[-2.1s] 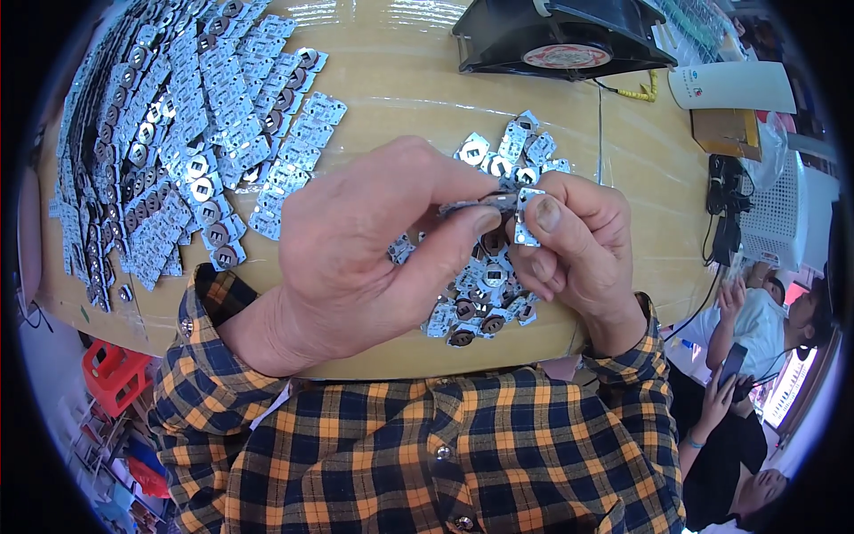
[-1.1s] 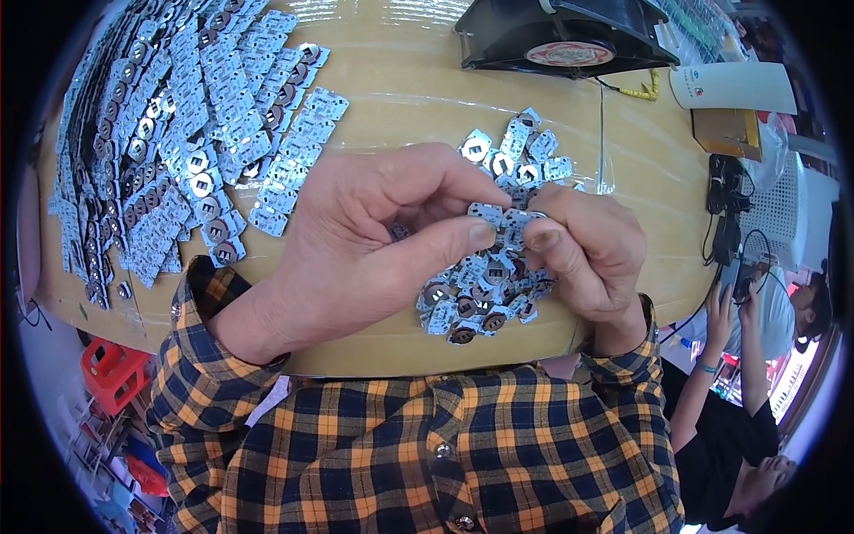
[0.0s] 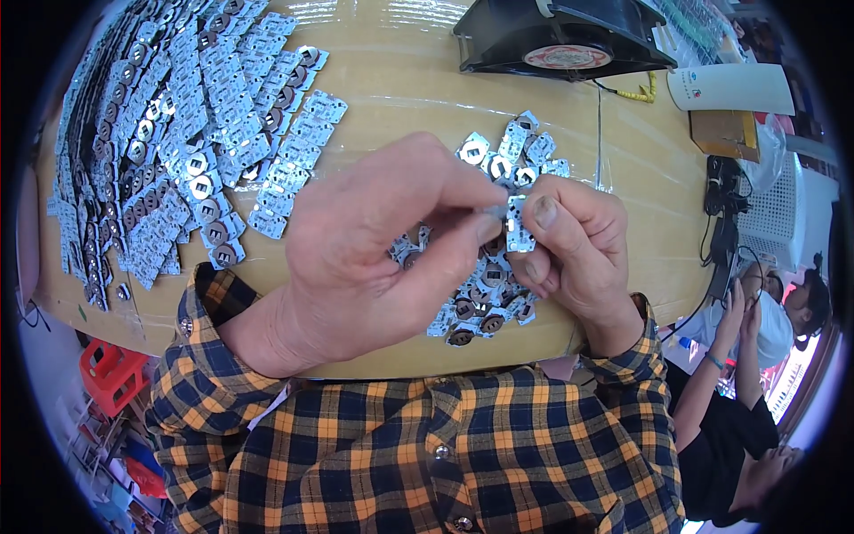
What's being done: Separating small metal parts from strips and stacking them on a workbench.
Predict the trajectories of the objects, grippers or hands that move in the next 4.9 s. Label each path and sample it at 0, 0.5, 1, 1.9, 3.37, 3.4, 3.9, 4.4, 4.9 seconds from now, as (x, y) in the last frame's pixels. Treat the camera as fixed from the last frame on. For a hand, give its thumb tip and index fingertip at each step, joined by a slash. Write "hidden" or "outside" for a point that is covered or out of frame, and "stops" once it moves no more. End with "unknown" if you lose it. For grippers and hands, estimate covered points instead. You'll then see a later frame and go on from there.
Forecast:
short pale blue circuit board strip: (495, 214) (503, 249) (513, 248) hidden hidden hidden hidden hidden hidden
long pale blue circuit board strip: (296, 163) (296, 163) (296, 163) (296, 163) (534, 196) (540, 216) (504, 279) (505, 216) (490, 195)
left hand: (473, 228)/(491, 197) (478, 245)/(492, 232) (492, 243)/(506, 218) (400, 258)/(382, 220) (519, 194)/(494, 168) (519, 230)/(498, 196) (513, 282)/(513, 267) (488, 225)/(526, 191) (479, 207)/(512, 174)
right hand: (540, 195)/(519, 239) (546, 213)/(540, 231) (526, 235)/(514, 261) (545, 189)/(520, 228) (635, 189)/(604, 223) (636, 190)/(606, 224) (575, 244)/(569, 271) (571, 188)/(556, 224) (562, 185)/(546, 219)

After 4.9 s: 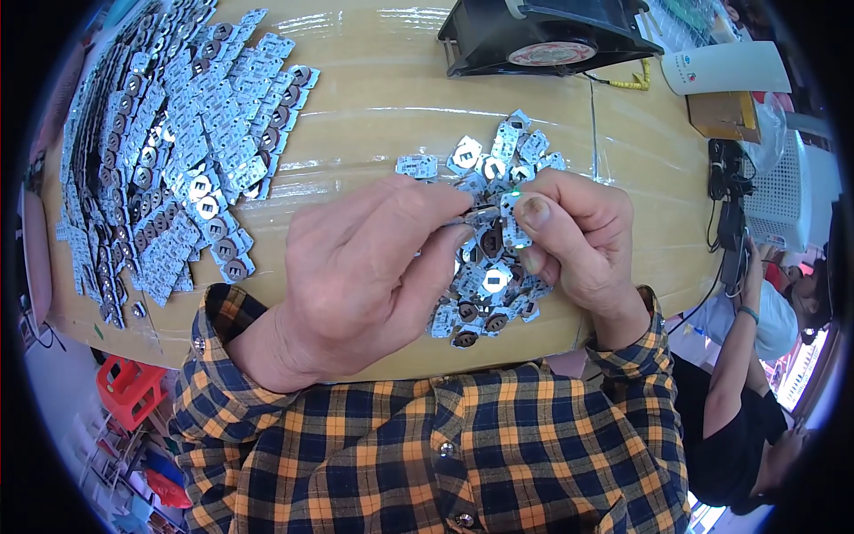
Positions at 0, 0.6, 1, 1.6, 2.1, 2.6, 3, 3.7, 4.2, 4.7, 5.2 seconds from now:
long pale blue circuit board strip: (451, 220) (456, 233) (433, 257) (446, 248) (444, 243) (449, 231) (445, 228) (460, 197) (464, 207) (448, 214) (454, 219)
left hand: (445, 229)/(468, 200) (436, 233)/(464, 208) (443, 276)/(441, 257) (452, 262)/(465, 231) (428, 257)/(437, 229) (422, 232)/(428, 204) (439, 195)/(447, 159) (472, 167)/(485, 124) (563, 181)/(599, 158) (561, 178)/(574, 153) (555, 181)/(570, 158)
right hand: (526, 200)/(515, 233) (500, 239)/(516, 242) (483, 272)/(497, 264) (515, 218)/(505, 257) (508, 222)/(493, 260) (506, 183)/(519, 240) (511, 166)/(521, 219) (562, 132)/(552, 175) (623, 138)/(616, 190) (589, 188)/(589, 202) (597, 182)/(594, 204)

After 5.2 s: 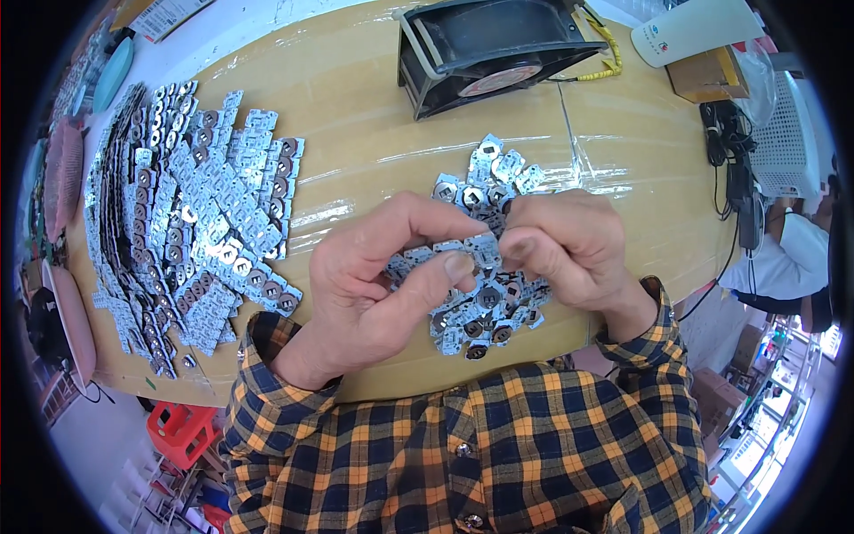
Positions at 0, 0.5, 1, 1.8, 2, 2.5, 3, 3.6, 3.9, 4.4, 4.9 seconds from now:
long pale blue circuit board strip: (443, 259) (434, 269) (440, 243) (437, 241) (418, 247) (434, 252) (429, 247) (432, 252) (440, 264) (428, 257) (448, 261)
left hand: (460, 262)/(474, 237) (461, 269)/(454, 256) (432, 251)/(441, 223) (428, 252)/(435, 223) (423, 252)/(431, 225) (438, 261)/(445, 238) (437, 254)/(447, 233) (418, 264)/(427, 238) (427, 273)/(433, 251) (428, 267)/(432, 241) (433, 263)/(441, 246)
right hand: (501, 249)/(515, 257) (494, 229)/(516, 265) (485, 215)/(498, 249) (471, 244)/(493, 247) (473, 257)/(495, 247) (464, 265)/(485, 252) (492, 210)/(502, 261) (470, 235)/(471, 269) (476, 225)/(479, 261) (460, 264)/(483, 259) (468, 258)/(479, 264)

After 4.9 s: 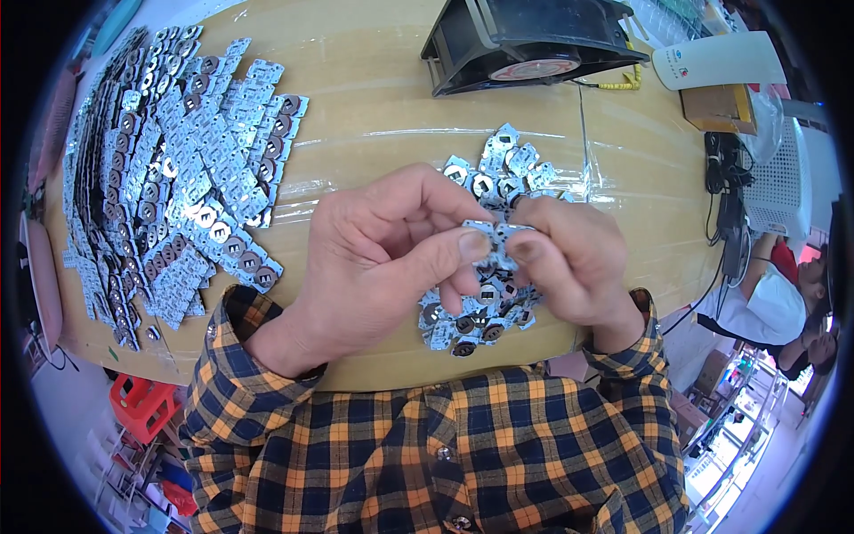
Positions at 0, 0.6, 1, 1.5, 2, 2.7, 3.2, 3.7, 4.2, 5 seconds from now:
long pale blue circuit board strip: (491, 242) (488, 242) (481, 243) (459, 228) (473, 239) (493, 255) (506, 247) hidden hidden hidden
circuit board strip with round metal holders: (226, 238) (226, 238) (226, 238) (226, 238) (226, 238) (226, 238) (226, 238) (226, 238) (224, 245) (324, 262)
left hand: (476, 241)/(484, 223) (458, 251)/(473, 224) (456, 247)/(474, 225) (431, 234)/(446, 212) (443, 234)/(458, 214) (470, 257)/(490, 234) (487, 271)/(474, 244) (375, 365)/(331, 342) (186, 337)/(142, 332) (306, 342)/(279, 327)
right hand: (519, 240)/(520, 251) (523, 218)/(526, 258) (517, 218)/(523, 260) (501, 223)/(495, 265) (479, 251)/(500, 254) (514, 227)/(511, 275) (531, 216)/(512, 262) (486, 238)/(483, 280) (446, 323)/(458, 353) (510, 288)/(488, 308)

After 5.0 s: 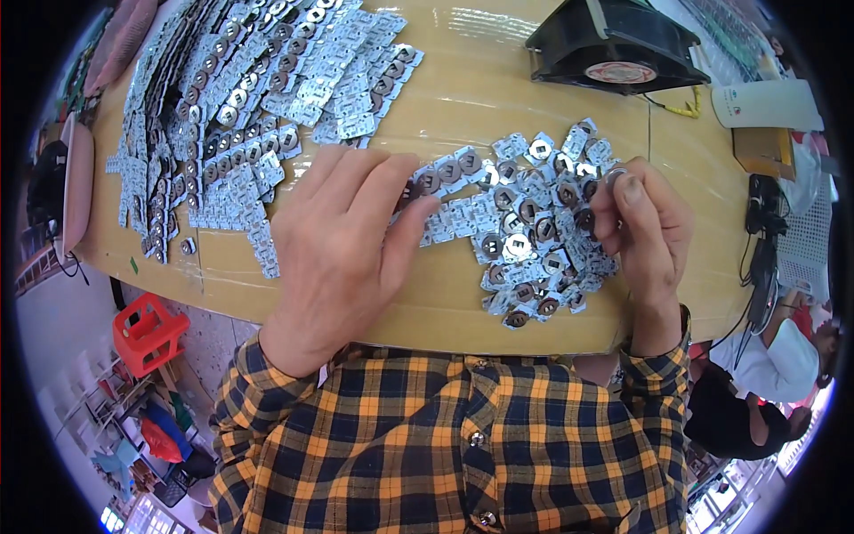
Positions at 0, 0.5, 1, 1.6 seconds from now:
circuit board strip with round metal holders: (407, 190) (424, 164) (501, 223) (497, 173)
silver coin cell battery: (615, 179) (632, 189) (641, 187) hidden
left hand: (420, 204)/(411, 167) (434, 145)/(444, 128) (586, 217)/(584, 187) (567, 121)/(544, 81)
right hand: (629, 172)/(601, 201) (645, 183)/(619, 213) (653, 177)/(628, 216) (654, 184)/(623, 213)

